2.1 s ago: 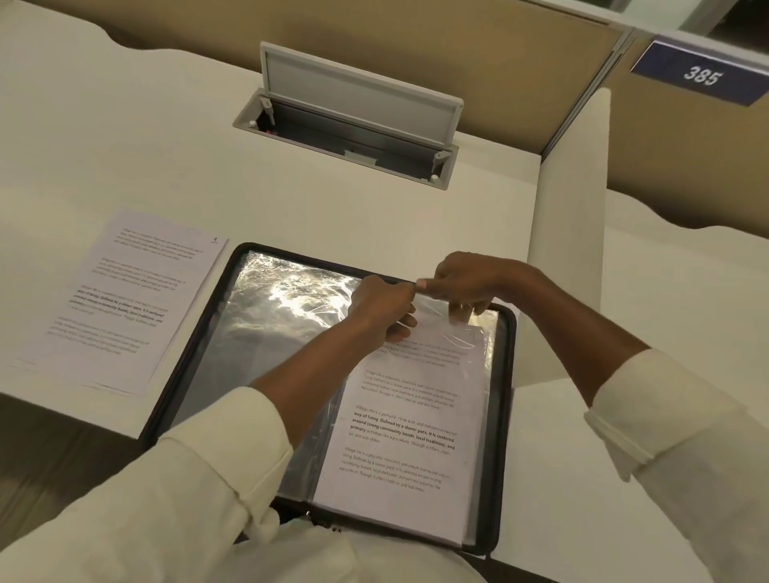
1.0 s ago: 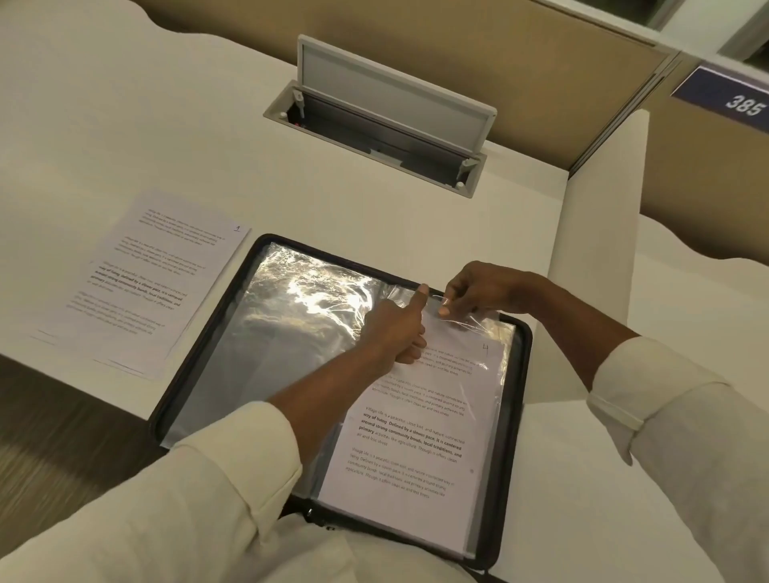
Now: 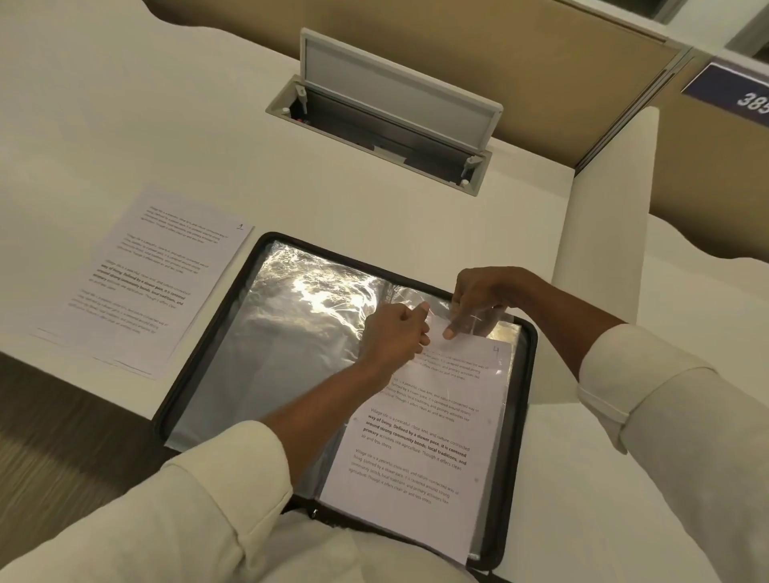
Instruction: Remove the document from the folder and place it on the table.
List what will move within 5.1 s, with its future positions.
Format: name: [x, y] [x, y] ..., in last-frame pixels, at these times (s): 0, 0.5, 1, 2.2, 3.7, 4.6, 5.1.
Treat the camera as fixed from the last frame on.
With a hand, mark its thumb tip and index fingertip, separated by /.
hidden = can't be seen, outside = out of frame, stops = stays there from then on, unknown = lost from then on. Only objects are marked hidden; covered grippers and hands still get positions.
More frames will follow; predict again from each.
printed paper sheet: [421, 435] [431, 433] [442, 368] [396, 210] [131, 277] [122, 272] [143, 278]
clear plastic sleeve: [423, 423] [428, 424] [429, 420] [421, 400] [421, 400] [421, 400] [427, 412]
left hand: [424, 302]/[424, 329] [425, 400]/[392, 350] [428, 433]/[396, 360] [379, 318]/[306, 267] [105, 254]/[88, 259] [199, 290]/[171, 272] [343, 383]/[328, 336]
right hand: [447, 338]/[458, 328] [454, 341]/[463, 328] [466, 282]/[480, 275] [412, 108]/[422, 111] [182, 301]/[193, 294] [263, 333]/[262, 334] [395, 447]/[464, 454]

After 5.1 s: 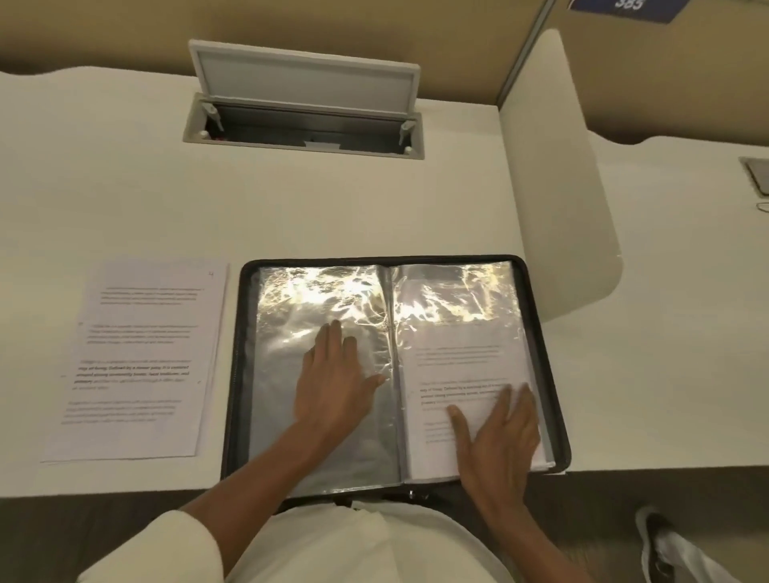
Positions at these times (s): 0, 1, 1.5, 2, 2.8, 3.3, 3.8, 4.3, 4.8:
clear plastic sleeve: [469, 367] [417, 368] [331, 375] stops
clear plastic sleeve: hidden [488, 362] [488, 362] [488, 362] [481, 363] [481, 364] [473, 366] [469, 369] [477, 366]
left hand: [387, 373]/[352, 338] [461, 317]/[410, 349] [333, 314]/[331, 329] [303, 343]/[278, 372] [345, 323]/[314, 329] [428, 288]/[431, 305] [438, 291]/[434, 307] [433, 295]/[430, 311] [430, 294]/[432, 302]
right hand: [454, 407]/[511, 388] [383, 449]/[414, 375] [358, 468]/[363, 376] [462, 310]/[470, 289] [461, 289]/[476, 280] [450, 314]/[460, 289] [451, 291]/[477, 271] [474, 295]/[492, 286] [448, 313]/[457, 282]

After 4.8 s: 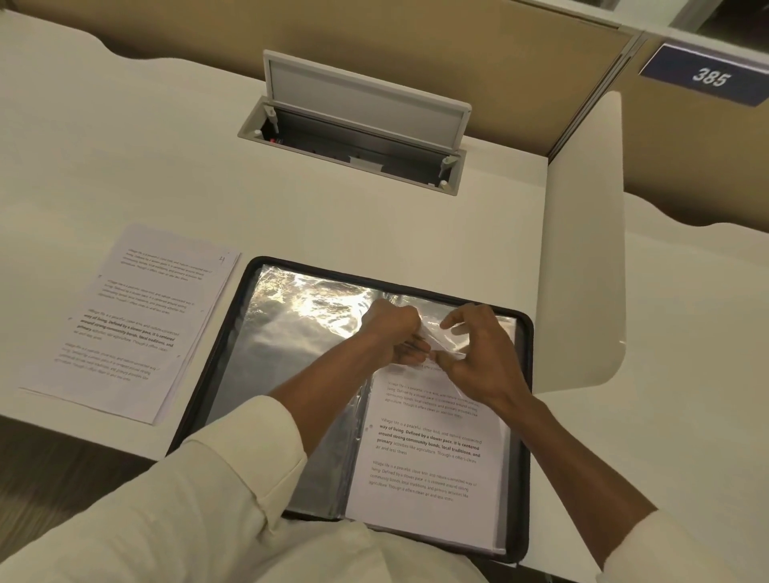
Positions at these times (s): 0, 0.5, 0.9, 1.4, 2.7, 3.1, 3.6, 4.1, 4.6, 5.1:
printed paper sheet: [433, 435] [433, 435] [433, 432] [435, 435] [454, 327] [463, 243] [422, 213] [286, 201] [173, 285] [130, 322]
left hand: [417, 330]/[418, 339] [410, 309]/[416, 336] [441, 341]/[436, 352] [449, 348]/[422, 375] [433, 451]/[410, 371] [434, 452]/[412, 374] [387, 329]/[349, 291] [262, 251]/[259, 254] [115, 280]/[116, 285] [81, 303]/[67, 311]
right hand: [427, 354]/[444, 325] [427, 290]/[451, 302] [448, 330]/[434, 305] [442, 336]/[457, 327] [477, 253]/[490, 249] [504, 162]/[508, 160] [454, 120]/[469, 127] [346, 89]/[371, 72] [244, 282]/[248, 267] [178, 331]/[189, 320]

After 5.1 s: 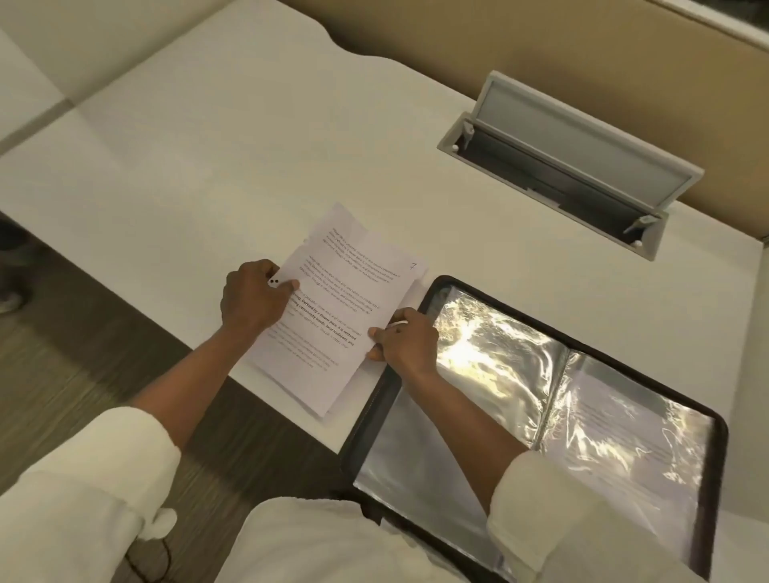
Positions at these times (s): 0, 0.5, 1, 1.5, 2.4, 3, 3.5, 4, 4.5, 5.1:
clear plastic sleeve: [625, 475] [625, 475] [625, 475] [630, 503] [643, 513] [511, 435] [472, 420] [471, 421] [484, 431] [484, 431]
clear plastic sleeve: hidden hidden hidden hidden hidden [694, 531] [612, 498] [610, 494] [659, 521] [651, 513]
left hand: [297, 281]/[282, 285] [305, 290]/[284, 289] [351, 307]/[336, 284] [526, 467]/[518, 426] [606, 470]/[555, 441] [517, 375]/[513, 394] [465, 380]/[419, 382] [461, 381]/[412, 354] [652, 375]/[625, 421] [623, 385]/[622, 415]
right hand: [373, 332]/[385, 324] [381, 325]/[397, 317] [456, 391]/[456, 390] [583, 497]/[648, 501] [601, 516]/[673, 501] [574, 484]/[584, 446] [649, 446]/[669, 426] [650, 442]/[670, 434] [652, 445]/[660, 405] [673, 385]/[678, 424]

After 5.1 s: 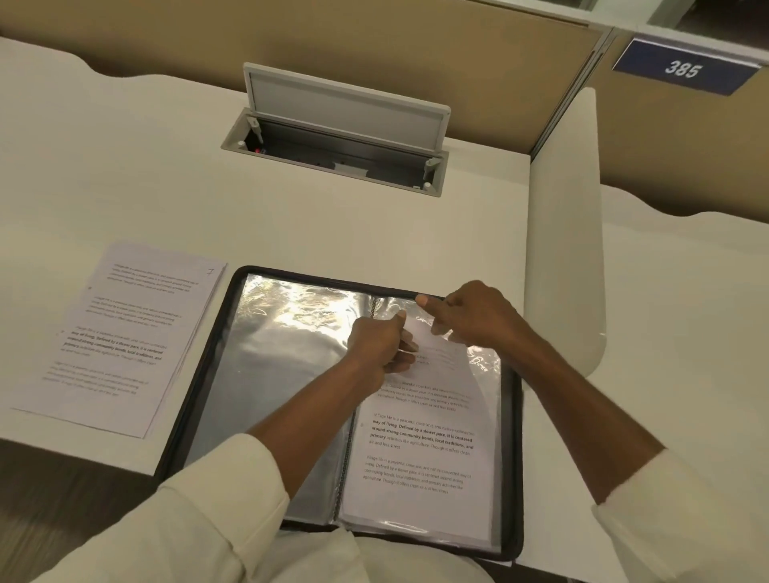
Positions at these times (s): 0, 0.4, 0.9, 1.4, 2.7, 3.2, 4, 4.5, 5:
printed paper sheet: [428, 427] [425, 429] [430, 429] [438, 382] [416, 224] [309, 283] [147, 318] [144, 336] [141, 336]
left hand: [402, 313]/[409, 339] [407, 325]/[415, 340] [427, 370]/[399, 353] [436, 428]/[392, 361] [393, 352]/[338, 309] [265, 309]/[262, 295] [79, 304]/[72, 315] [90, 315]/[71, 320] [84, 325]/[50, 312]
right hand: [415, 298]/[437, 330] [439, 339]/[451, 320] [451, 345]/[462, 324] [448, 297]/[459, 286] [430, 156]/[442, 153] [343, 177]/[356, 156] [184, 320]/[194, 319] [163, 333]/[188, 317] [168, 328]/[187, 316]

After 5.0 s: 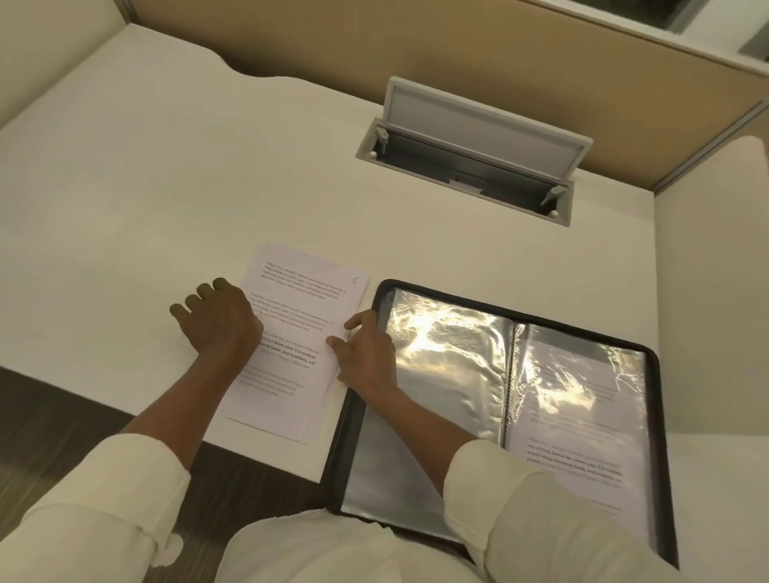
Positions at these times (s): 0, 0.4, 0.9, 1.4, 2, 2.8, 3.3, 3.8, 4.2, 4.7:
printed paper sheet: hidden hidden hidden hidden [632, 478] [632, 478] [632, 478] [632, 478] [632, 478] [599, 470]
clear plastic sleeve: [579, 433] [579, 433] [589, 453] [582, 452] [604, 462] [448, 417] [445, 417] stops
clear plastic sleeve: hidden hidden hidden hidden [668, 474] [569, 448] [560, 444] [585, 454] [595, 459] [581, 455]
left hand: [246, 324]/[219, 308] [389, 351]/[359, 327] [542, 466]/[526, 406] [565, 478]/[548, 418] [633, 400]/[607, 420] [424, 365]/[405, 372] [422, 366]/[387, 368] [495, 350]/[469, 352] [593, 334]/[571, 366] [579, 351]/[576, 361]
right hand: [333, 337]/[351, 327] [459, 380]/[469, 360] [582, 443]/[644, 447] [587, 458]/[612, 447] [585, 484]/[607, 445] [604, 377]/[609, 358] [596, 368]/[609, 343] [610, 367]/[616, 363] [604, 366]/[602, 365] [603, 363]/[605, 351]

